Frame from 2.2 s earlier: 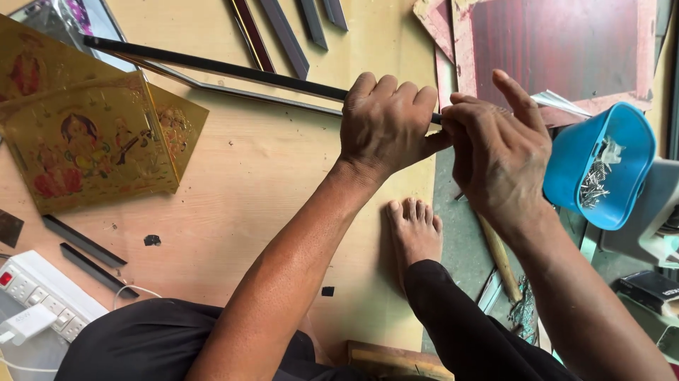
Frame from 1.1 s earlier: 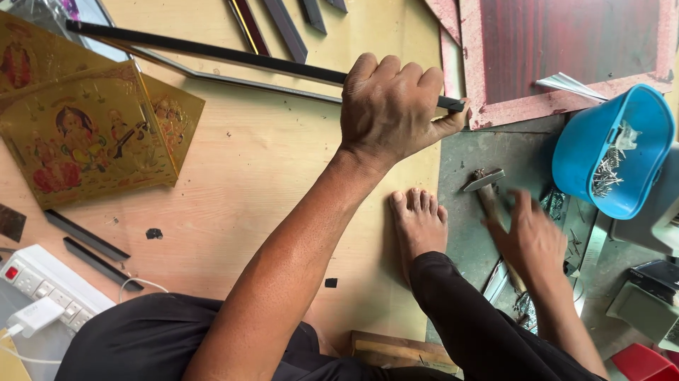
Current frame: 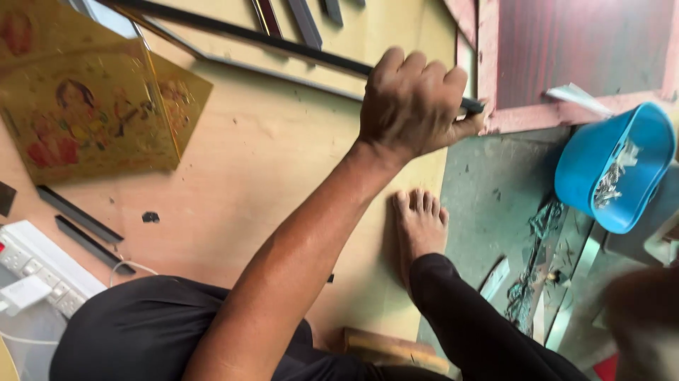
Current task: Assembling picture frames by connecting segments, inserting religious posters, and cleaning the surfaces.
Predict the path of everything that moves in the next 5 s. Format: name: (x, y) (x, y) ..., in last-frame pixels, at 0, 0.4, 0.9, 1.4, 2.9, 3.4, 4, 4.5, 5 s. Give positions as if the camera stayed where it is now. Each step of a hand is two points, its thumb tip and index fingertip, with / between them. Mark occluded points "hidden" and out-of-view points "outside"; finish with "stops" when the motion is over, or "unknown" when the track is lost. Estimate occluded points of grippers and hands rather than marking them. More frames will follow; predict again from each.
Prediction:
black rectangular picture frame: (286, 53) (280, 65) (282, 58) (296, 64) (380, 7) (314, 25) stops
wooden-handled hammer: (543, 158) (543, 144) (545, 139) (529, 151) (488, 157) stops
bunch of dark frame moulding strips: (304, 17) (304, 17) (304, 17) (304, 17) outside (399, 80) (519, 53) (535, 47) (553, 55)
gold Ganesha poster: (83, 111) (83, 111) (83, 111) (83, 111) (83, 111) (83, 111) (69, 116) (37, 164) (91, 145)
long gold three-panel deity poster: (80, 37) (80, 37) (80, 37) (80, 37) (80, 37) (80, 37) (80, 37) (80, 37) outside
left hand: (492, 106)/(433, 100) (489, 119)/(427, 109) (500, 127)/(429, 110) (505, 156)/(448, 125) outside (410, 127)/(393, 93) (119, 141)/(118, 163) (97, 157)/(37, 155) (157, 93)/(124, 70)
right hand: (409, 211)/(404, 192) (552, 185)/(559, 147) (563, 184)/(570, 147) (530, 184)/(544, 163) (417, 144)/(395, 114) (405, 112)/(396, 82) (502, 95)/(548, 62) (507, 93)/(542, 64) (457, 105)/(480, 65)

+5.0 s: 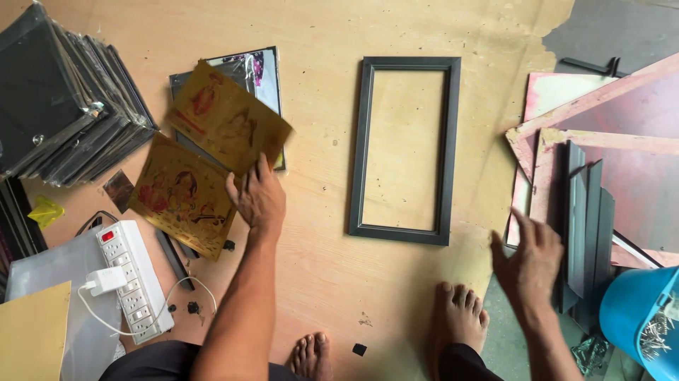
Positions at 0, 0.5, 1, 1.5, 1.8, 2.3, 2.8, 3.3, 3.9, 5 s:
long gold three-panel deity poster: (228, 122) (405, 159) (432, 170) (416, 173) (415, 169) (414, 168) stops
left hand: (276, 173)/(263, 156) (375, 224)/(380, 213) (361, 212)/(344, 198) (369, 213)/(362, 212) (371, 212)/(360, 212) (376, 215)/(360, 211) (379, 219)/(362, 213) (378, 218)/(361, 213) (381, 217)/(362, 211) (336, 201)/(335, 202)
right hand: (493, 236)/(514, 210) (416, 188)/(418, 175) (462, 210)/(471, 188) (452, 209)/(458, 190) (450, 207)/(456, 187) (445, 207)/(451, 186) (439, 213)/(459, 181) (440, 207)/(456, 181) (479, 232)/(483, 218) (452, 276)/(448, 259)

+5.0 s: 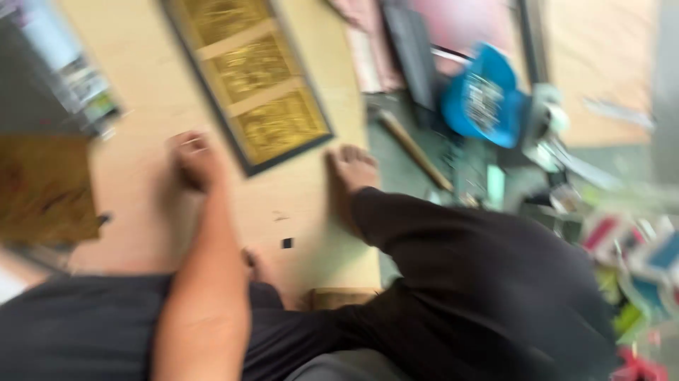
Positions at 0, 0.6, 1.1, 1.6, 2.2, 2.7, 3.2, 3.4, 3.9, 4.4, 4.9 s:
long gold three-panel deity poster: (249, 70) (249, 70) (249, 70) (253, 69) (253, 72) (63, 23) (127, 221) (133, 220) (171, 217) (152, 219) outside
yellow-handled scissors: hidden hidden hidden hidden hidden (552, 197) (322, 138) (297, 151) (310, 144) (299, 143) (409, 208)
left hand: (195, 135)/(195, 138) (271, 134)/(244, 112) (264, 152)/(235, 126) (292, 180)/(263, 123) (266, 152)/(263, 157) unknown
right hand: (345, 166)/(336, 152) (489, 339)/(491, 319) (465, 359)/(468, 349) (350, 231)/(345, 217) (328, 202)/(318, 183) (521, 180)/(536, 142) (310, 235)/(306, 196) (283, 225)/(288, 201) (291, 216)/(292, 192) (295, 214)/(288, 198) (412, 249)/(393, 234)

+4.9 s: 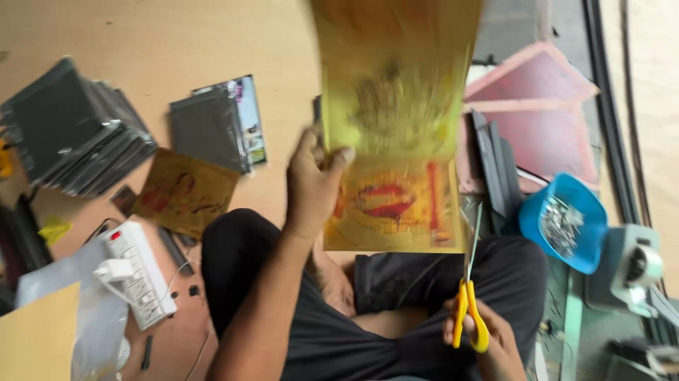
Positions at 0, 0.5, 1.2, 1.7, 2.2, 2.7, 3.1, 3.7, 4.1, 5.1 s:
long gold three-panel deity poster: (393, 111) (380, 104) (368, 88) (382, 98) (394, 105) (393, 104) (391, 103) (396, 106) (421, 125) (449, 148)
yellow-handled scissors: (467, 280) (465, 315) (552, 310) (501, 307) (467, 295) (471, 296) (470, 300) (467, 303) (473, 288) (490, 299)
left hand: (348, 149)/(333, 122) (338, 147)/(330, 152) (329, 142)/(320, 141) (339, 146)/(329, 143) (350, 151)/(339, 155) (350, 152)/(339, 154) (348, 153)/(337, 155) (350, 154)/(339, 155) (368, 166)/(359, 165) (391, 180)/(383, 179)
right hand: (465, 318)/(449, 304) (481, 361)/(460, 322) (561, 325)/(534, 326) (508, 361)/(482, 334) (475, 350)/(453, 324) (476, 350)/(457, 324) (465, 354)/(457, 330) (457, 355)/(454, 337) (463, 338)/(454, 310) (468, 325)/(463, 312)

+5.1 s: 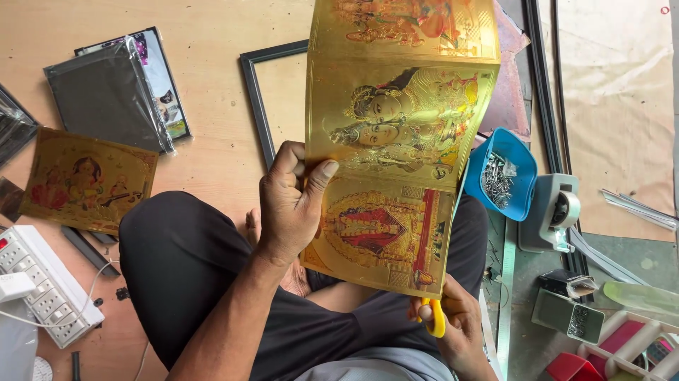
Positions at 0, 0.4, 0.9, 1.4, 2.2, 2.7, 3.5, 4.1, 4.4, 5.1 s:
long gold three-panel deity poster: (395, 122) (413, 140) (404, 145) (368, 157) (365, 188) (366, 188) (375, 208) (375, 215) (374, 221) (373, 239)
yellow-handled scissors: (440, 275) (449, 284) (446, 293) (441, 274) (431, 244) (430, 243) (443, 236) (445, 239) (447, 231) (462, 226)
left hand: (333, 162)/(324, 162) (341, 172)/(333, 172) (340, 178)/(333, 176) (301, 136)/(316, 67) (317, 142)/(314, 138) (314, 143)/(311, 130) (331, 158)/(328, 153) (335, 164)/(335, 157) (338, 171)/(339, 164) (345, 182)/(346, 177)
right hand: (421, 304)/(415, 290) (431, 301)/(423, 264) (433, 290)/(423, 272) unknown

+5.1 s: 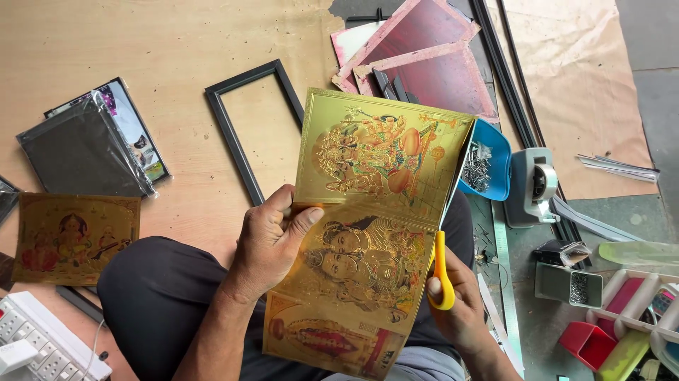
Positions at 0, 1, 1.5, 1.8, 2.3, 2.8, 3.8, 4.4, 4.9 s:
long gold three-panel deity poster: (355, 259) (300, 178) (230, 254) (216, 264) (266, 102) (282, 134) (281, 123) (279, 127) (266, 124)
yellow-handled scissors: (441, 231) (408, 226) (397, 224) (367, 215) (345, 150) (336, 159) (345, 141) stops
left hand: (319, 209)/(320, 202) (237, 174)/(236, 167) (66, 320)/(19, 265) (25, 314)/outside (163, 53)/(81, 17) (183, 107)/(158, 85) (192, 98)/(170, 83) (205, 101)/(185, 92) (204, 100)/(186, 93)
right hand: (433, 280)/(414, 246) (419, 271)/(401, 245) (389, 276)/(388, 248) (372, 264)/(372, 245) (332, 170)/(333, 167) (329, 180)/(331, 179) (325, 167)/(348, 156) (318, 174)/(344, 161) (331, 164)/(331, 162)

